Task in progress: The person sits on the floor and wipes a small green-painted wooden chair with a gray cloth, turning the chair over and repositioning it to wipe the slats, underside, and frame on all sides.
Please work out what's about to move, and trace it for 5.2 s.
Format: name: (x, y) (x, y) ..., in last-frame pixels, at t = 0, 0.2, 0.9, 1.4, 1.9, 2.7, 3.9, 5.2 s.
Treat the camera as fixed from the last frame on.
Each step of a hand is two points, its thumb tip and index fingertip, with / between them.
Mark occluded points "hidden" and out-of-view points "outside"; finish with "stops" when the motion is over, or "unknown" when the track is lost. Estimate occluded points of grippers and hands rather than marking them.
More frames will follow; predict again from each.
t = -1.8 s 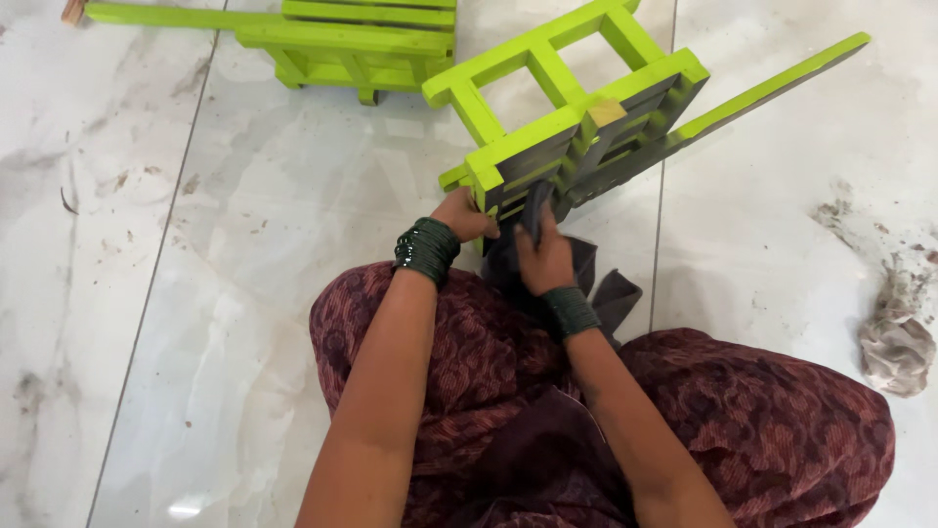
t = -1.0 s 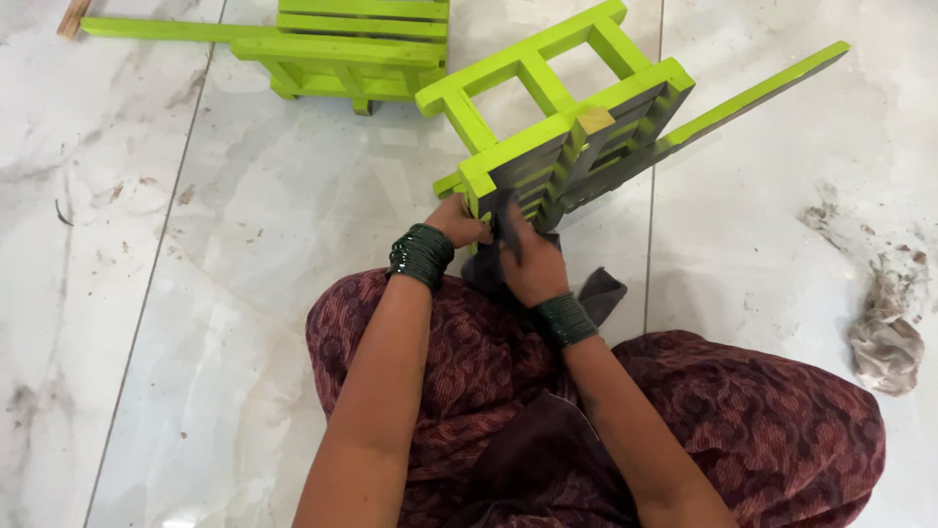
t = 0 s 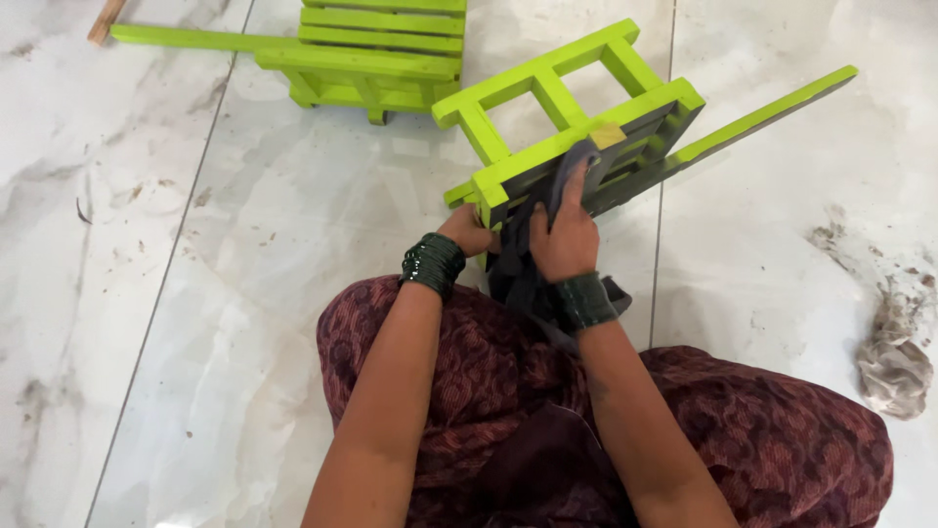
green wooden chair with long pole: (572, 144) (569, 143) (567, 149) (568, 152) (604, 177) (584, 153) stops
dark gray cloth: (535, 242) (533, 246) (616, 245) (597, 215) (629, 246) (600, 305) (584, 294) (612, 291)
left hand: (501, 244)/(503, 232) (500, 246)/(502, 233) (498, 246)/(500, 227) (498, 244)/(502, 219) (501, 228)/(509, 207) (496, 221)/(500, 191) stops
right hand: (534, 211)/(585, 160) (536, 217)/(583, 157) (682, 187)/(692, 181) (582, 163)/(594, 143) (691, 207)/(700, 189) (672, 272)/(652, 267) (563, 267)/(581, 244) (666, 233)/(722, 217)

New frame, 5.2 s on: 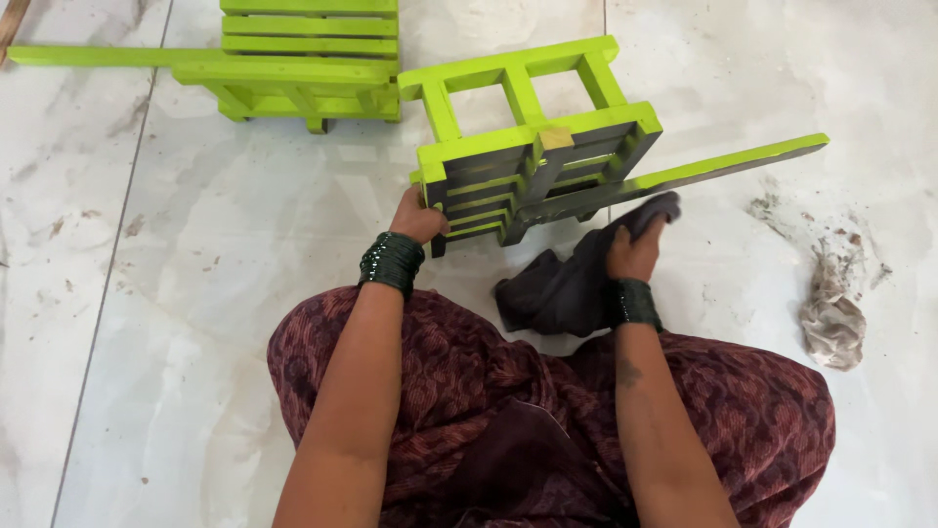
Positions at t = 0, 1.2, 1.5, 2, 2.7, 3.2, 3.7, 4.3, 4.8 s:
green wooden chair with long pole: (531, 147) (529, 146) (536, 147) (531, 144) (531, 150) (527, 150) (537, 146) (546, 144) (549, 147)
dark gray cloth: (575, 279) (567, 269) (558, 283) (555, 289) (543, 298) (536, 300) (547, 292) (550, 288) (541, 292)
right hand: (620, 216)/(670, 196) (594, 195)/(626, 162) (579, 237)/(607, 207) (568, 220)/(609, 207) (546, 238)/(573, 208) (517, 248)/(544, 213) (506, 274)/(522, 233) (508, 268)/(535, 229) (465, 287)/(474, 236)

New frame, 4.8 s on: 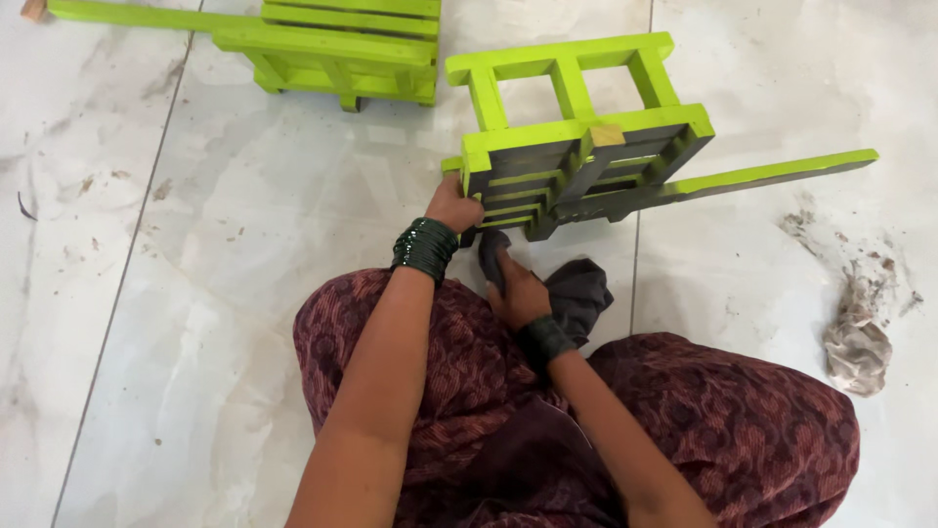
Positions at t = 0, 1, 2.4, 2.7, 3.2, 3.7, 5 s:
dark gray cloth: (557, 290) (558, 287) (562, 276) (580, 255) (562, 241) (543, 251) (559, 279)
left hand: (484, 203)/(486, 179) (481, 199)/(490, 161) (504, 184)/(501, 153) stops
right hand: (481, 278)/(494, 228) (493, 280)/(519, 234) (545, 266)/(574, 232) (597, 215)/(641, 183) (586, 151)/(613, 128) (527, 206)/(556, 173) (511, 305)/(522, 274)

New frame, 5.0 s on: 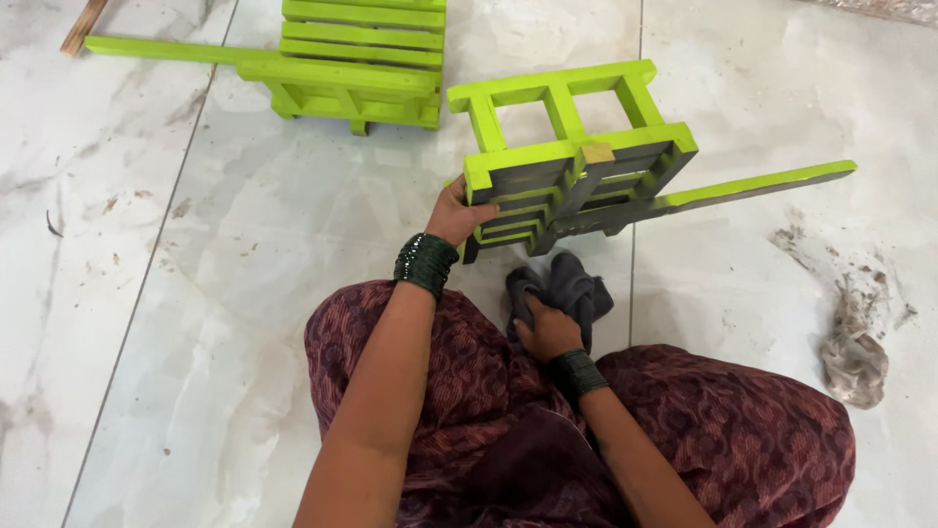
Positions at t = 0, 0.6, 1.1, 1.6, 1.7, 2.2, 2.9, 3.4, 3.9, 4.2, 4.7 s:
dark gray cloth: (560, 296) (561, 294) (554, 293) (550, 295) (558, 295) (552, 300) (570, 296) (570, 292) (570, 290) (552, 264) (591, 275)
left hand: (499, 206)/(500, 176) (502, 205)/(503, 175) (499, 205)/(501, 174) (492, 208)/(494, 181) (491, 209)/(494, 180) (486, 210)/(489, 180) (484, 209)/(487, 179) (477, 201)/(475, 164) (481, 197)/(465, 155) (483, 201)/(471, 160) (483, 202)/(444, 145)
right hand: (514, 322)/(524, 291) (513, 319)/(526, 287) (566, 265)/(598, 246) (562, 269)/(595, 245) (587, 258)/(614, 231) (575, 275)/(594, 246) (617, 249)/(650, 229) (616, 255)/(656, 223) (609, 253)/(645, 222) (560, 225)/(593, 198) (631, 236)/(663, 217)

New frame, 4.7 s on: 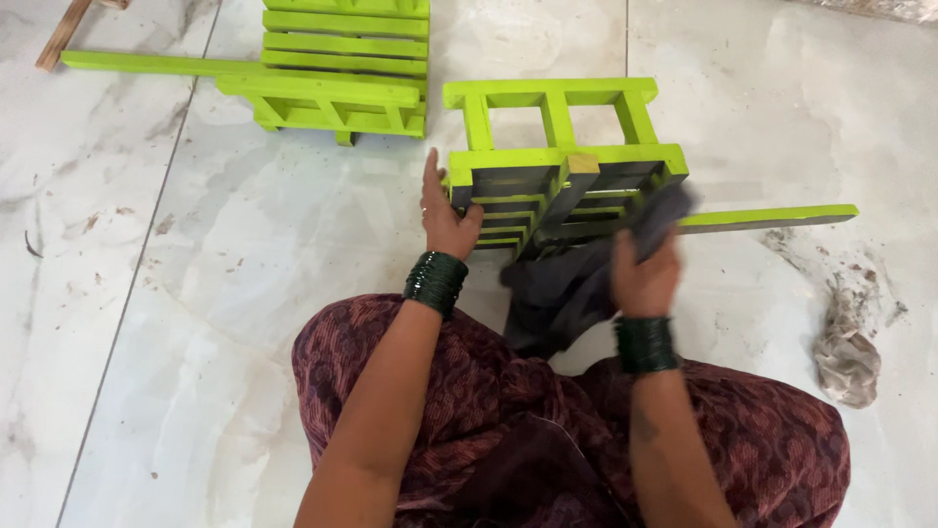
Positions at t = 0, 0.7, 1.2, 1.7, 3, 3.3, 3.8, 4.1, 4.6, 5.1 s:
dark gray cloth: (583, 279) (603, 268) (589, 293) (584, 298) (582, 298) (575, 296) (575, 296) (575, 296) (589, 297) (601, 295)
left hand: (473, 209)/(432, 152) (467, 186)/(459, 156) (466, 182)/(463, 153) (468, 184)/(463, 153) (466, 184)/(459, 153) (466, 184)/(460, 153) (467, 183)/(461, 153) (467, 183)/(461, 153) (467, 185)/(460, 151) (455, 189)/(430, 147)
right hand: (623, 239)/(653, 220) (644, 187)/(671, 163) (568, 314)/(558, 283) (540, 299)/(560, 267) (623, 269)/(640, 253) (601, 272)/(624, 252) (598, 272)/(637, 253) (582, 280)/(604, 260) (638, 258)/(633, 246) (696, 240)/(681, 230)

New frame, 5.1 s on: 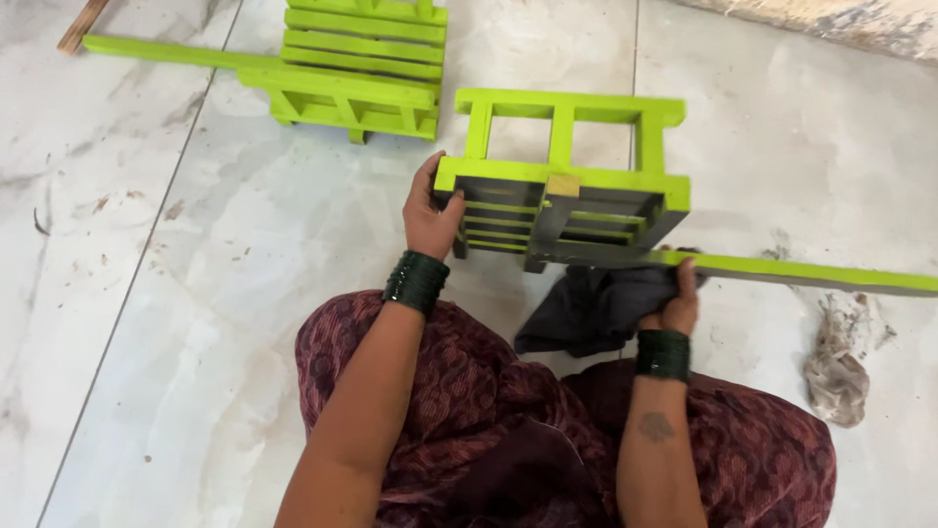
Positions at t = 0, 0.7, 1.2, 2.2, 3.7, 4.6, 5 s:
green wooden chair with long pole: (563, 188) (579, 200) (580, 206) (563, 204) (558, 192) (561, 200) (564, 212)
dark gray cloth: (598, 305) (613, 291) (600, 289) (621, 292) (571, 298) (650, 293) (668, 238)
left hand: (461, 192)/(439, 151) (474, 221)/(453, 191) (523, 211)/(503, 159) (512, 197)/(521, 173) (510, 186)/(504, 149) (510, 193)/(519, 153) (513, 209)/(522, 173)
right hand: (694, 256)/(679, 246) (651, 209)/(715, 177) (622, 262)/(657, 231) (648, 228)/(670, 202) (578, 297)/(592, 279) (758, 288)/(791, 244) (714, 156)/(752, 131)

